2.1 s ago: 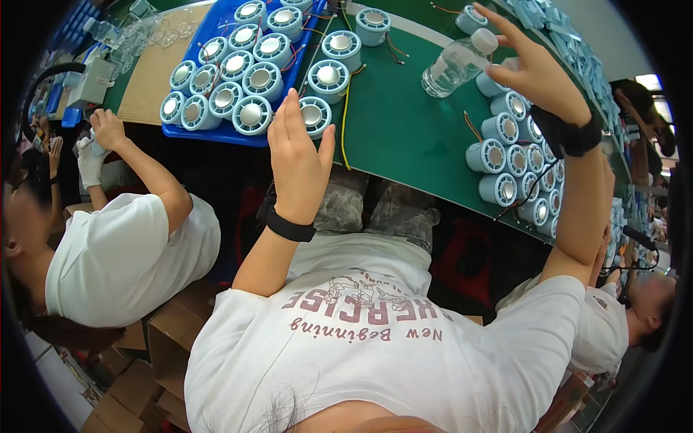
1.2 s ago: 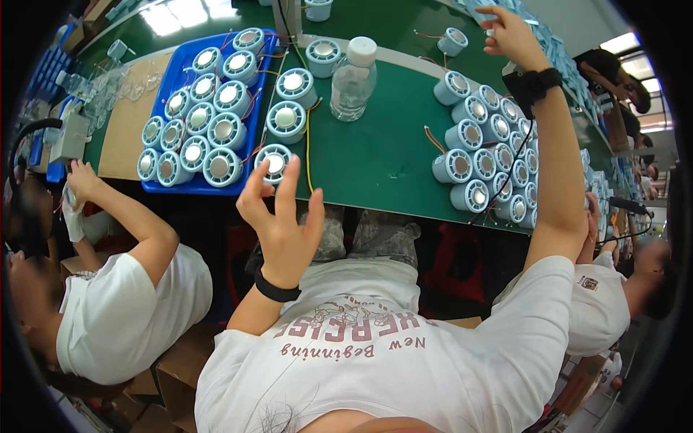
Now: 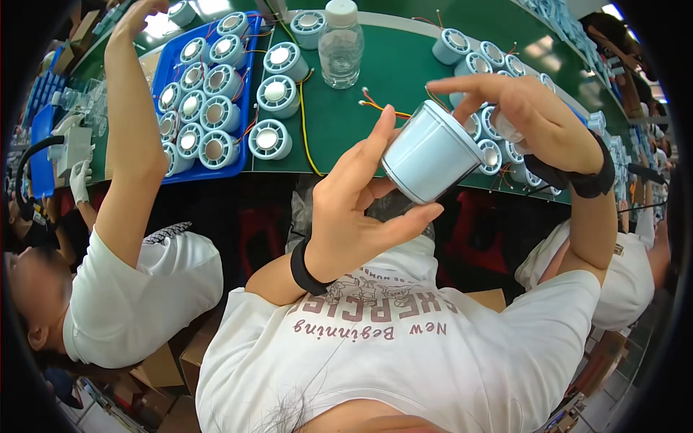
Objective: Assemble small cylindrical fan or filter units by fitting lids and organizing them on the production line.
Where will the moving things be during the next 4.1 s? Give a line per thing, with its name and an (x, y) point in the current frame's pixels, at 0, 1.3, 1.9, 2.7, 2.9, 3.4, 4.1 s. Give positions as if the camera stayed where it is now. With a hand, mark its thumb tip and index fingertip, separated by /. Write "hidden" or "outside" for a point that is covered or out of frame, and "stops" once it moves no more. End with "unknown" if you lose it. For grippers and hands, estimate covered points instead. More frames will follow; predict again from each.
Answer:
light blue cylindrical fan unit: (431, 153) (439, 70) stops
light blue cylindrical fan unit: outside outside outside (276, 272) (303, 226) (368, 182) (430, 88)
left hand: (429, 210)/(392, 109) (387, 160)/(383, 133) (369, 160)/(372, 144) (393, 197)/(387, 155) (372, 209)/(327, 140) (351, 193)/(378, 153) (343, 164)/(361, 142)
right hand: (494, 163)/(438, 95) (449, 52)/(447, 30) (446, 9)/outside (422, 176)/(390, 113) (403, 124)/(375, 106) (436, 123)/(396, 100) (450, 110)/(424, 68)

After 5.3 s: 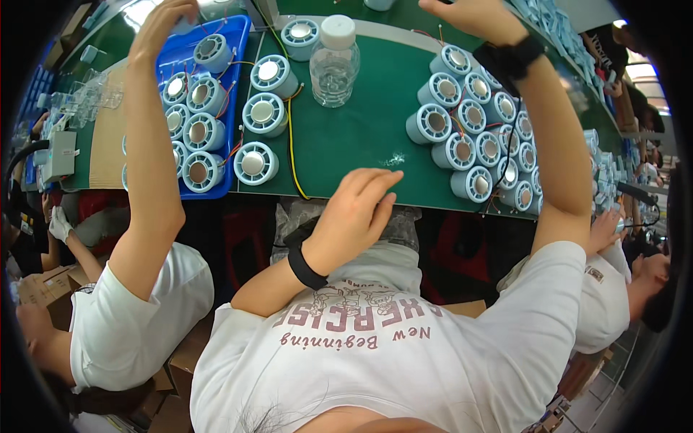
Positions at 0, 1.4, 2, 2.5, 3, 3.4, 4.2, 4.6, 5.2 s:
light blue cylindrical fan unit: hidden (432, 219) (437, 182) (423, 164) stops
light blue cylindrical fan unit: hidden hidden hidden hidden outside (417, 4) (408, 216) (393, 213) (423, 48)
crumpled white wiping cloth: hidden (511, 205) hidden hidden hidden hidden hidden (478, 180) hidden
left hand: (389, 194)/(400, 173) (406, 228)/(409, 172) (386, 203)/(390, 172) (416, 205)/(420, 182) (403, 199)/(400, 157) (368, 213)/(372, 163) (394, 245)/(378, 159) (345, 199)/(400, 178) (329, 170)/(364, 150)
right hand: outside (472, 245)/(448, 158) (453, 207)/(433, 164) (453, 161)/(445, 125) (425, 12)/outside (435, 19)/outside (464, 179)/(424, 115) (446, 217)/(384, 153) (430, 63)/(428, 29)

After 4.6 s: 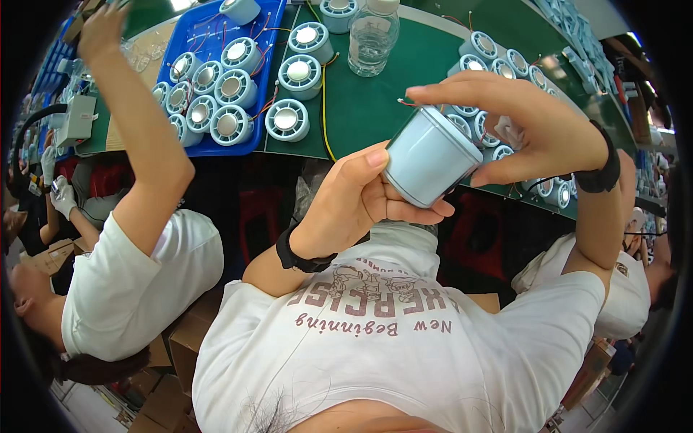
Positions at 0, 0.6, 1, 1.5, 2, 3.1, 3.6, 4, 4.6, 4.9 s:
light blue cylindrical fan unit: (431, 155) (446, 30) stops
light blue cylindrical fan unit: outside outside outside outside (442, 115) (445, 52) (436, 53) stops
light blue cylindrical fan unit: hidden outside outside outside outside outside outside outside (465, 78) (436, 129)
crumpled white wiping cloth: (508, 132) hidden hidden hidden (504, 104) hidden hidden hidden (518, 83) (510, 89)
left hand: (381, 145)/(430, 138) (362, 124)/(392, 115) (368, 131)/(394, 120) (390, 157)/(399, 121) (423, 169)/(415, 95) (359, 124)/(389, 110) (373, 133)/(394, 120) (375, 144)/(391, 125) (420, 169)/(416, 90) (430, 190)/(416, 111)
right hand: (476, 173)/(421, 99) (452, 46)/(450, 15) (460, 4)/outside (488, 13)/outside (473, 154)/(434, 79) (462, 73)/(438, 30) (443, 22)/outside outside (486, 117)/(455, 43) (475, 139)/(440, 85)

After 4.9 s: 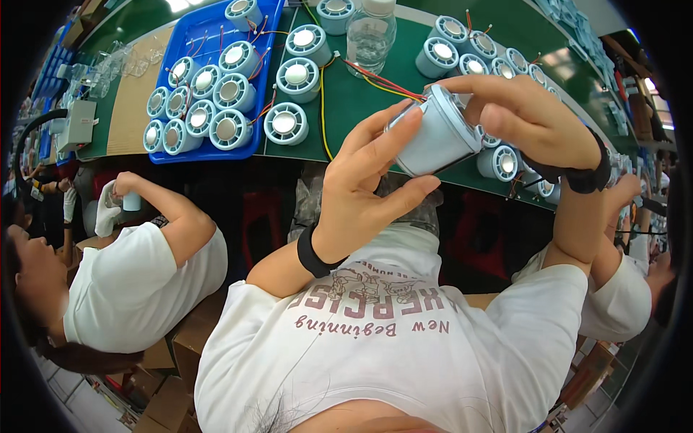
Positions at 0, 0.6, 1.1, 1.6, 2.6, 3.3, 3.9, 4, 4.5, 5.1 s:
light blue cylindrical fan unit: (433, 133) (394, 126) (427, 77) stops
light blue cylindrical fan unit: outside outside outside outside (467, 57) (399, 192) (392, 185) (393, 166) (412, 114) (413, 113)
crumpled white wiping cloth: (509, 90) (487, 107) hidden hidden (523, 55) (491, 160) (465, 148) (464, 139) hidden hidden
left hand: (430, 193)/(415, 114) (345, 124)/(394, 104) (357, 121)/(374, 111) (376, 122)/(379, 109) (409, 158)/(402, 105) (357, 193)/(395, 162) (338, 164)/(401, 187) (346, 164)/(397, 183) (304, 139)/(271, 107) (334, 160)/(328, 131)
right hand: (474, 141)/(438, 87) (455, 163)/(407, 71) (447, 100)/(421, 61) (443, 85)/(419, 51) (488, 81)/(458, 24) (456, 214)/(412, 121) (446, 217)/(407, 132) (433, 191)/(409, 115) (423, 120)/(416, 82) outside

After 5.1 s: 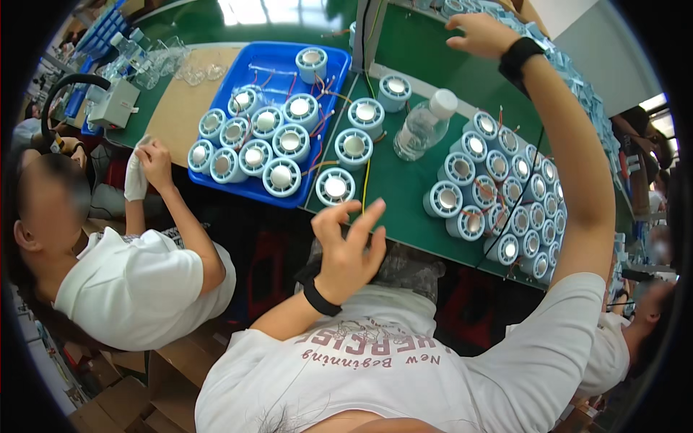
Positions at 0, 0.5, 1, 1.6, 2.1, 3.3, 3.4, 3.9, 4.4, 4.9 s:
light blue cylindrical fan unit: hidden (395, 47) (504, 153) (450, 250) (380, 252) (409, 208) (410, 207) (410, 202) (386, 233) (398, 224)
crumpled white wiping cloth: hidden hidden (550, 153) (509, 237) (456, 258) (424, 211) (425, 211) (428, 202) (400, 237) (412, 230)
left hand: (374, 230)/(379, 205) (354, 236)/(370, 226) (415, 250)/(426, 217) (431, 280)/(427, 235) (376, 281)/(397, 228) (413, 197)/(421, 195) (413, 196)/(421, 195) (414, 190)/(423, 192) (381, 228)/(405, 210) (393, 214)/(417, 213)
right hand: (452, 42)/(450, 27) (408, 59)/(388, 34) (518, 187)/(499, 119) (493, 255)/(478, 182) (458, 261)/(466, 242) (423, 220)/(427, 218) (422, 221)/(426, 218) (424, 213)/(430, 198) (392, 245)/(394, 219) (404, 229)/(401, 214)

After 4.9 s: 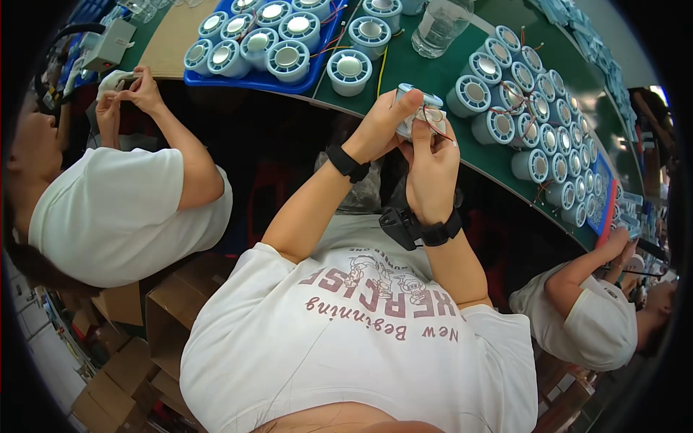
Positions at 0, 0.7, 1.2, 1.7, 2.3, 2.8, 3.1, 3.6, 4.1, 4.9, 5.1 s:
light blue cylindrical fan unit: (417, 111) (423, 105) (419, 101) (375, 140) (329, 155) (384, 161) (372, 152) (368, 144) (376, 151) (366, 157) (365, 170)
crumpled white wiping cloth: (432, 121) (439, 117) (435, 111) (396, 151) (351, 156) (396, 171) (381, 154) hidden hidden (379, 158) (408, 197)
left hand: (412, 92)/(436, 105) (430, 92)/(438, 100) (417, 81)/(432, 94) (358, 111)/(392, 121) (331, 146)/(336, 139) (388, 153)/(390, 151) (376, 139)/(386, 146) (366, 127)/(379, 131) (374, 129)/(387, 132) (365, 136)/(379, 143) (369, 157)/(377, 160)
right hand: (423, 118)/(419, 106) (432, 113)/(426, 102) (431, 107)/(423, 98) (398, 169)/(406, 149) (349, 166)/(353, 135) (386, 171)/(378, 154) (375, 152)/(365, 152) (367, 136)/(364, 135) (378, 142)/(373, 140) (378, 162)/(368, 159) (418, 194)/(398, 185)

